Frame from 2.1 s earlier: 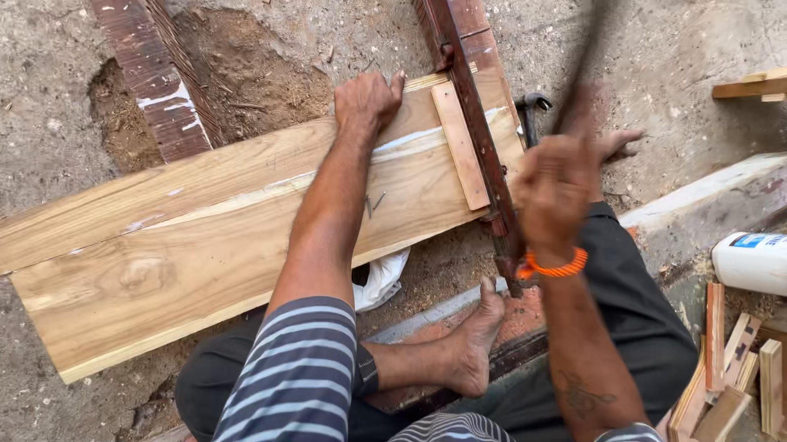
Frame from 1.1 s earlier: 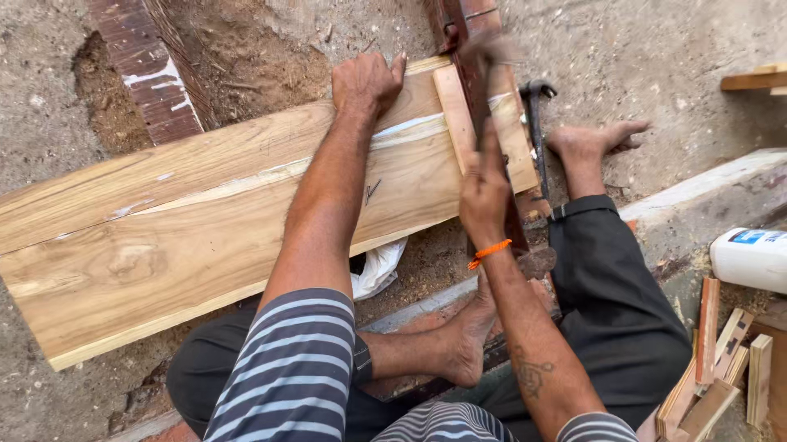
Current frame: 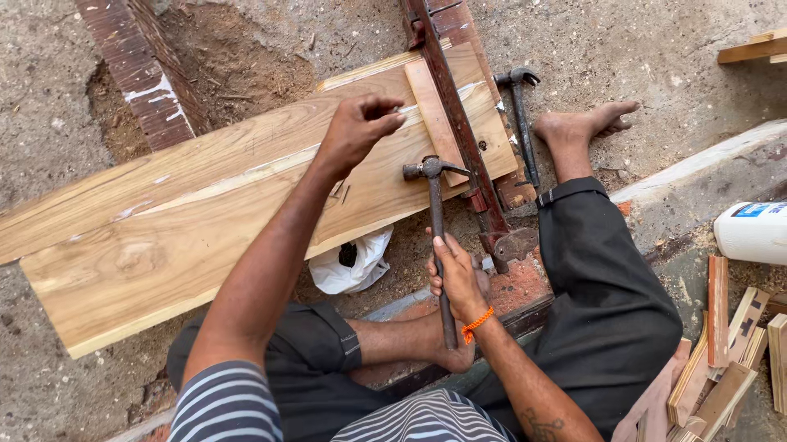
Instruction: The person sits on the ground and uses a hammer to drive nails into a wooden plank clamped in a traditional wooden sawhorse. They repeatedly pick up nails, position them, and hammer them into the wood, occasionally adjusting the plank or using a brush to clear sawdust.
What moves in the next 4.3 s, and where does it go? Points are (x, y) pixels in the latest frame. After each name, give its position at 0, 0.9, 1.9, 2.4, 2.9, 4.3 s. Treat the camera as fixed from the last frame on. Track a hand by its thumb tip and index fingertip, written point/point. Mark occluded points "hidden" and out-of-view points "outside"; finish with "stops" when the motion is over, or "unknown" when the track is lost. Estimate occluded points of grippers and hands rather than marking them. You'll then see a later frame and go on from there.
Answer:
claw hammer with brown metal handle: (437, 227) (601, 67) (680, 149) (648, 152) (471, 113) (451, 173)
left hand: (395, 118)/(397, 112) (399, 53)/(389, 64) (393, 49)/(371, 79) (394, 52)/(374, 76) (393, 48)/(373, 72) unknown
right hand: (437, 240)/(426, 229) (529, 141)/(574, 102) (541, 138)/(520, 140) (518, 128)/(512, 116) (472, 145)/(493, 118) (569, 273)/(567, 276)

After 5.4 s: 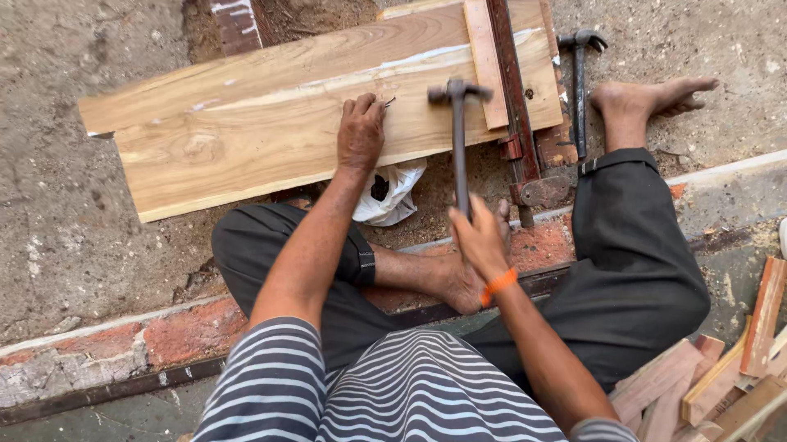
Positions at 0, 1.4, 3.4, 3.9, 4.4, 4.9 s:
claw hammer with brown metal handle: (459, 157) (432, 237) (422, 240) stops
few small nails: (386, 104) (364, 189) hidden hidden (388, 187) hidden
left hand: (384, 111)/(381, 104) (361, 184)/(359, 183) (394, 212)/(392, 210) (387, 189)/(397, 193) (381, 183)/(392, 189) (545, 162)/(542, 153)
right hand: (451, 212)/(453, 201) (420, 173)/(436, 175) outside (641, 303)/(664, 296) (591, 265)/(595, 264) (606, 212)/(601, 201)

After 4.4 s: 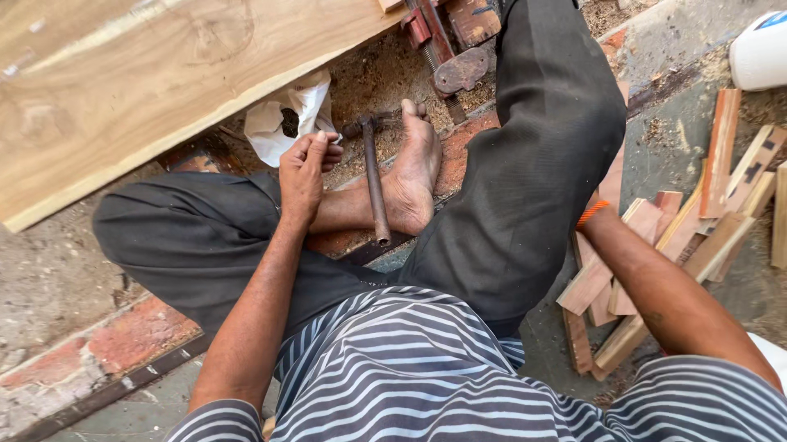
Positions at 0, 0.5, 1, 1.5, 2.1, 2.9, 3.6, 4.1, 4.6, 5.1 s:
thin dark metal rod: hidden (525, 108) (512, 104) (499, 110) (447, 146) (493, 129) hidden hidden (420, 129) hidden
left hand: (322, 135)/(337, 139) (487, 63)/(483, 55) (495, 58)/(495, 53) (489, 55)/(495, 47) (490, 58)/(498, 50) (451, 126)/(451, 122) (389, 166)/(376, 171) (463, 153)/(455, 154) (391, 139)/(390, 131) (385, 133)/(377, 117)
right hand: (564, 168)/(568, 166) (565, 105)/(558, 94) (537, 107)/(530, 97) (522, 111)/(528, 112) (431, 163)/(435, 157) (520, 146)/(518, 135) (489, 167)/(487, 157) (446, 207)/(437, 175) (485, 111)/(488, 95) (453, 117)/(473, 102)

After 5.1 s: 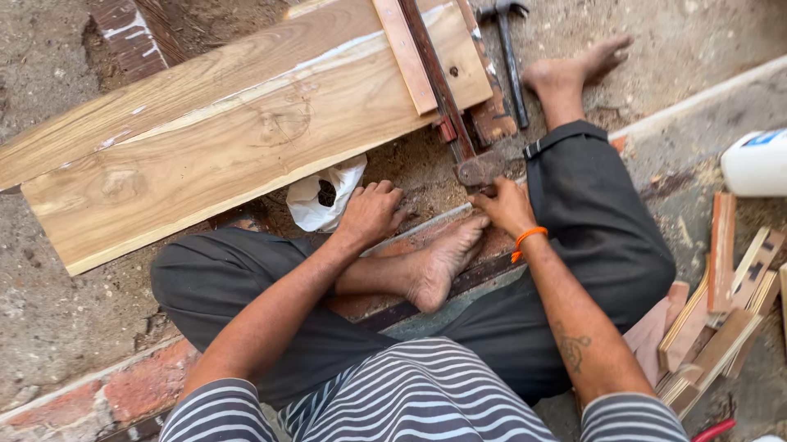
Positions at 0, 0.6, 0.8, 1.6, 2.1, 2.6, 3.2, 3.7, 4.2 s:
wide glued wooden plank: (252, 123) (252, 123) (253, 143) (265, 144) (353, 94) (358, 84) (361, 96) (362, 50) (362, 50)
long red iron bar clamp: (430, 68) (430, 68) (422, 26) (452, 1) (395, 36) (263, 100) (217, 131) stops
narrow plywood strip: (307, 7) (307, 7) (307, 7) (307, 7) (307, 7) hidden hidden (304, 19) outside
left hand: (406, 211)/(400, 196) (114, 147)/(113, 146) (51, 226)/(61, 237) (77, 217)/(101, 241) (175, 181)/(158, 184) (179, 169)/(160, 163) (171, 180)/(140, 166) (146, 170)/(115, 147) (162, 187)/(150, 177)
right hand: (468, 199)/(485, 188) (434, 43)/(449, 32) (398, 17)/(424, 15) outside (362, 28)/(378, 36) (233, 79)/(246, 88) (252, 25)/(259, 28) (299, 33)/(289, 3) outside

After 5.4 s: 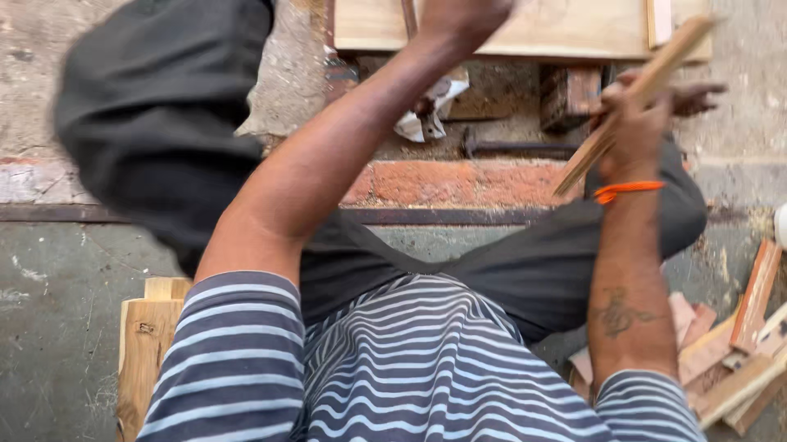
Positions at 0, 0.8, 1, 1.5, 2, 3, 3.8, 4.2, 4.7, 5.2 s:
long red iron bar clamp: hidden (379, 34) (360, 29) (343, 6) (349, 6) (358, 27) (361, 38) (357, 36) (363, 32) (350, 7)
narrow plywood strip: (633, 107) (377, 107) (349, 104) (394, 70) outside hidden outside outside outside outside
right hand: (609, 92)/(626, 82) (361, 108)/(384, 105) (337, 109)/(359, 102) (378, 73)/(392, 70) outside unknown

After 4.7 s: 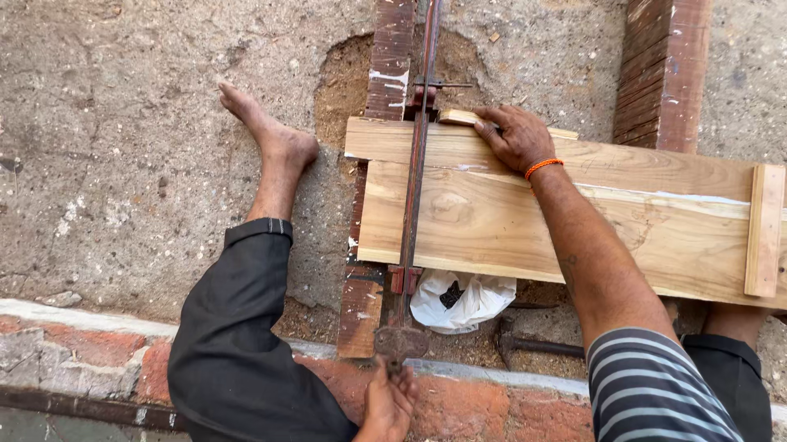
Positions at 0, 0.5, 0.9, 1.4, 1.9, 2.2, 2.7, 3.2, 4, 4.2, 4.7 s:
narrow plywood strip: (509, 125) (507, 119) (507, 116) (499, 126) (483, 114) (483, 115) (479, 118) stops
left hand: (380, 361)/(392, 362) (343, 337)/(349, 334) (418, 177)/(416, 149) (420, 185)/(418, 145) (393, 269)/(397, 257) (405, 356)/(394, 338) (414, 356)/(410, 352) (416, 358)/(407, 353) (409, 355)/(409, 350) stops
right hand: (475, 127)/(478, 116) (473, 119)/(481, 109) (474, 119)/(480, 110) (456, 118)/(463, 113) (460, 104)/(460, 96) (455, 106)/(464, 96) stops

